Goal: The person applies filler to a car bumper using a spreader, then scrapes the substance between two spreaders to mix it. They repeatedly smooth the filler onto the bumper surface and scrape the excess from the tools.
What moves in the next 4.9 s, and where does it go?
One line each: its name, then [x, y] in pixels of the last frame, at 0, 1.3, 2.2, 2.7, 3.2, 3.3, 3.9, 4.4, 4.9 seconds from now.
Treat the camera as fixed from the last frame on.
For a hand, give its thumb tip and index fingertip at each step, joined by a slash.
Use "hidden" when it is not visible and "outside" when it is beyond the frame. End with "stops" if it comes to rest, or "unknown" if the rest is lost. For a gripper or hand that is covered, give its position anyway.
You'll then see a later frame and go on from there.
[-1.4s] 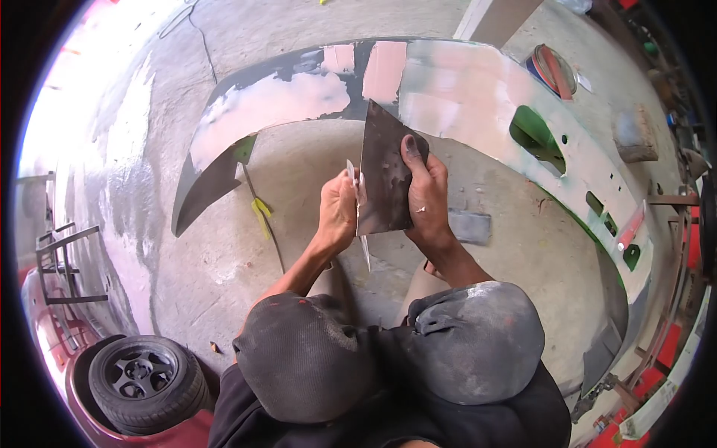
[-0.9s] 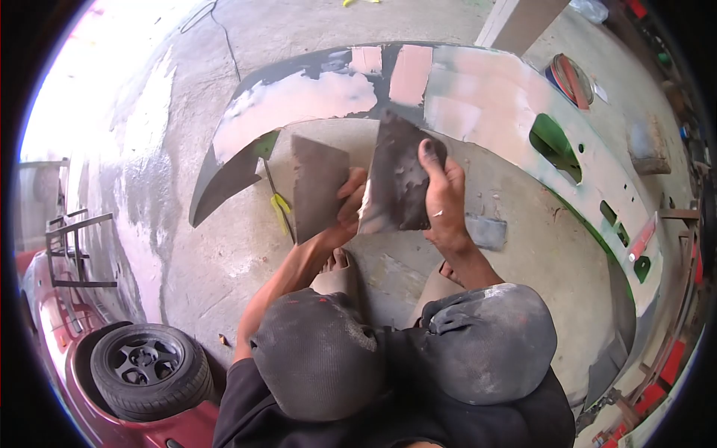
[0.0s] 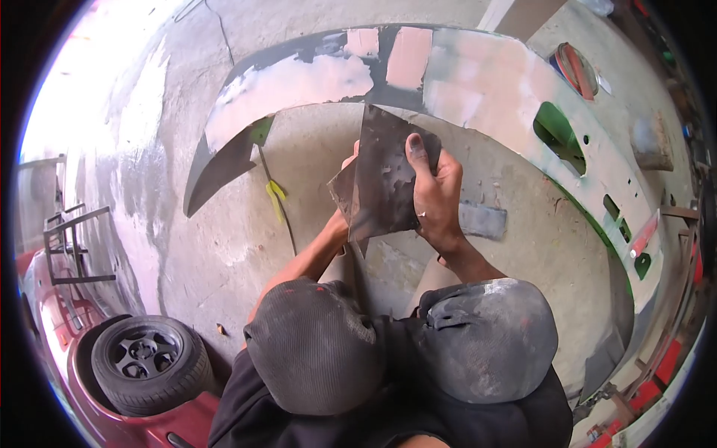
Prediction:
gray metal spreader: [344, 197] [313, 156] [362, 192] [335, 210] [307, 197] [267, 185] [220, 163] [238, 145] [251, 134]
dark metal spreader with filler on its edge: [389, 174] [432, 149] [435, 143] [452, 140] [438, 149] [423, 150] [424, 154] [420, 158] [414, 162]
left hand: [367, 145]/[387, 156] [287, 179]/[302, 159] [354, 208]/[355, 178] [326, 221]/[330, 203] [297, 203]/[301, 203] [261, 191]/[268, 187] [218, 169]/[223, 161] [235, 149]/[241, 145] [247, 138]/[253, 134]
right hand: [414, 138]/[403, 158] [470, 125]/[448, 133] [473, 123]/[451, 131] [488, 117]/[466, 118] [466, 118]/[444, 117] [449, 116]/[429, 117] [432, 117]/[419, 119] [429, 122]/[416, 124] [424, 125]/[409, 124]

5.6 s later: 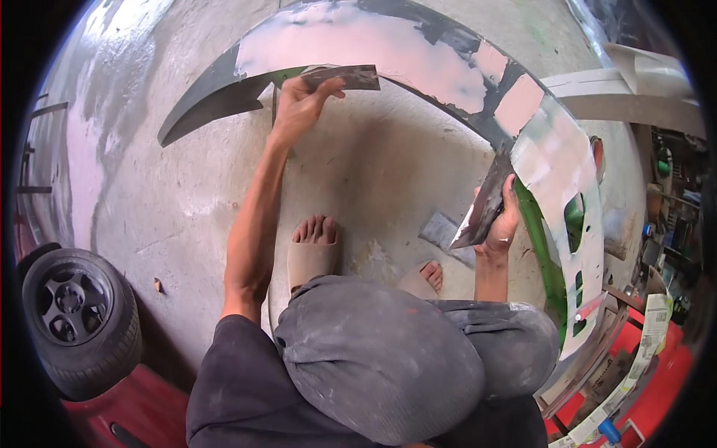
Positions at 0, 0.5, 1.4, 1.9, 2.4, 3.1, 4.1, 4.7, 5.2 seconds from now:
gray metal spreader: [342, 78] [368, 97] [418, 182] [465, 242] [432, 245] [388, 169] [403, 188] [385, 216] [429, 171]
dark metal spreader with filler on its edge: [485, 202] [482, 206] [496, 186] [509, 193] [503, 191] [476, 200] [468, 209] [506, 194] [506, 194]
left hand: [336, 82]/[339, 90] [360, 102]/[362, 106] [403, 192]/[401, 180] [453, 233]/[493, 233] [426, 234]/[455, 227] [419, 157]/[424, 173] [448, 206]/[453, 187] [382, 176]/[401, 209] [420, 179]/[431, 168]
right hand: [514, 173]/[496, 172] [516, 176]/[497, 170] [535, 177]/[512, 168] [545, 185]/[522, 171] [539, 182]/[515, 170] [515, 179]/[491, 185] [505, 188]/[484, 214] [546, 191]/[524, 178] [544, 190]/[523, 188]

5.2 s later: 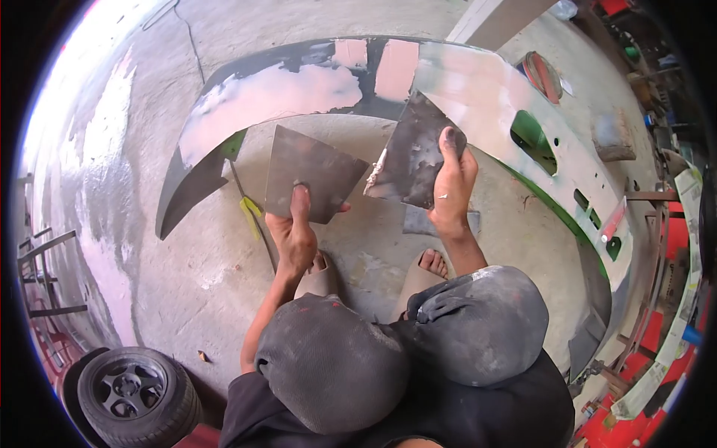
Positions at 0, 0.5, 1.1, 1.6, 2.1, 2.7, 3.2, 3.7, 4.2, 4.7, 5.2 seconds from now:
gray metal spreader: [310, 175] [344, 204] [355, 205] [352, 210] [289, 235] [280, 157] [278, 73] [295, 56] [264, 46] [256, 193] [237, 324]
dark metal spreader with filler on its edge: [414, 155] [412, 156] [409, 156] [405, 158] [422, 150] [430, 146] [442, 151] [455, 148] [461, 148] [457, 151] [444, 148]
left hand: [300, 185]/[316, 171] [339, 212]/[346, 198] [356, 216]/[361, 210] [359, 223]/[363, 212] [277, 246]/[278, 248] [244, 331]/[261, 316] [262, 54]/[268, 64] [292, 40]/[293, 49] [254, 28]/[258, 32] [247, 191]/[253, 171] [227, 323]/[230, 320]
right hand: [450, 129]/[431, 140] [445, 129]/[433, 155] [437, 131]/[422, 145] [432, 130]/[424, 157] [459, 127]/[439, 128] [467, 125]/[447, 126] [482, 130]/[460, 131] [495, 130]/[469, 133] [503, 131]/[478, 128] [499, 130]/[473, 127] [482, 124]/[458, 122]

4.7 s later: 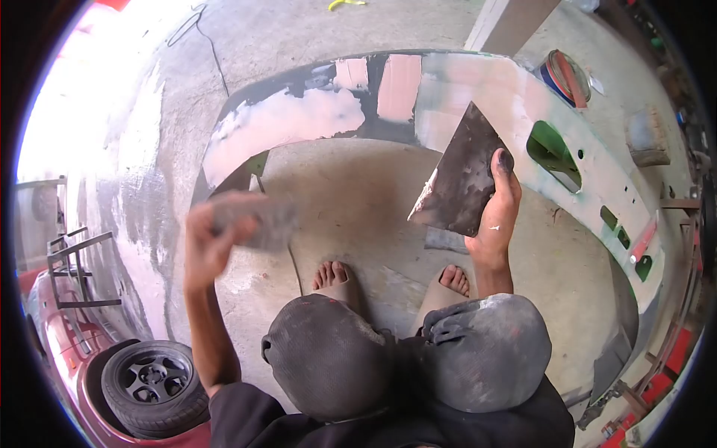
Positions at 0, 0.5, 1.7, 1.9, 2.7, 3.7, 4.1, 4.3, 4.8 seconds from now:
gray metal spreader: [258, 224] [250, 332] [306, 67] [315, 68] [343, 71] [367, 76] [386, 81] [390, 82] [434, 88]
dark metal spreader with filler on its edge: [460, 175] [447, 172] [484, 174] [496, 171] [513, 167] [510, 168] [511, 167] [514, 168] [517, 168]
left hand: [249, 223]/[256, 204] [242, 330]/[245, 328] [309, 48]/[299, 53] [321, 50]/[305, 56] [352, 52]/[333, 56] [375, 60]/[358, 66] [395, 65]/[377, 74] [398, 66]/[382, 74] [429, 85]/[420, 84]
right hand: [505, 150]/[479, 147] [485, 145]/[462, 142] [532, 157]/[507, 150] [543, 158]/[512, 148] [549, 153]/[524, 151] [546, 156]/[519, 146] [548, 158]/[519, 150] [553, 158]/[524, 148] [567, 160]/[541, 145]

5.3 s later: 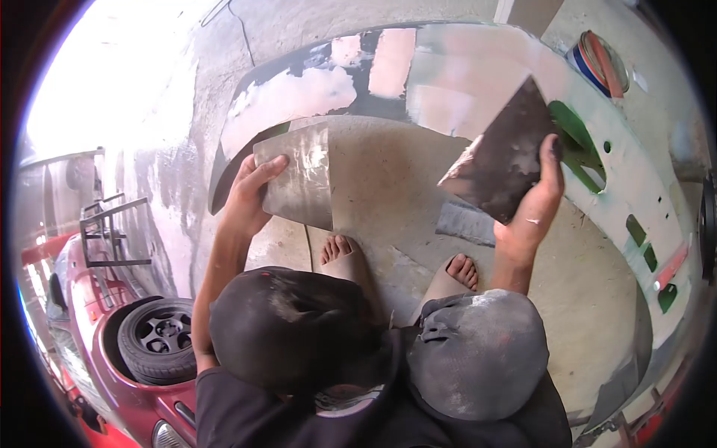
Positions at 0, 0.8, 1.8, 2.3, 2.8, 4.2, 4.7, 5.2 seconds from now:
gray metal spreader: [297, 176] [319, 189] [299, 82] [314, 83] [325, 72] [353, 86] [367, 75] [376, 51]
dark metal spreader with filler on its edge: [504, 155] [417, 155] [471, 157] [484, 154] [489, 152] [485, 152] [485, 146] [486, 145]
left hand: [282, 157]/[297, 152] [314, 193]/[317, 178] [287, 65]/[285, 73] [303, 67]/[303, 71] [314, 55]/[309, 60] [342, 66]/[343, 76] [351, 59]/[349, 74] [366, 41]/[364, 54]
right hand: [555, 133]/[531, 126] [452, 127]/[438, 127] [520, 138]/[501, 126] [533, 137]/[515, 124] [538, 132]/[517, 123] [540, 136]/[515, 126] [531, 128]/[514, 117] [533, 126]/[515, 115]

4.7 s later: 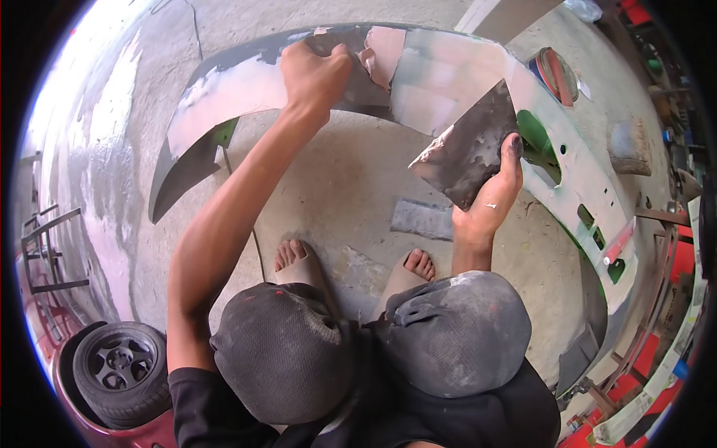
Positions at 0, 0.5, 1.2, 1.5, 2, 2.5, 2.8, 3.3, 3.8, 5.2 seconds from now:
gray metal spreader: [352, 69] [365, 47] [335, 134] [303, 200] [289, 210] [251, 242] [220, 298] [206, 338] [177, 121] [187, 115]
dark metal spreader with filler on its edge: [470, 148] [472, 147] [486, 159] [420, 162] [389, 176] [408, 188] [407, 178] [403, 169] stops
left hand: [340, 51]/[332, 66] [358, 35]/[350, 47] [329, 109]/[334, 114] [304, 175]/[302, 181] [287, 185]/[290, 185] [236, 233]/[249, 226] [216, 308]/[232, 288] [202, 329]/[195, 330] [172, 104]/[175, 103] [183, 96]/[181, 106]
right hand: [518, 135]/[496, 123] [519, 133]/[497, 122] [532, 146]/[512, 135] [461, 140]/[445, 143] [416, 146]/[406, 149] [436, 158]/[422, 148] [435, 147]/[421, 135] [429, 135]/[417, 126] [439, 142]/[428, 152] [438, 147]/[420, 136]

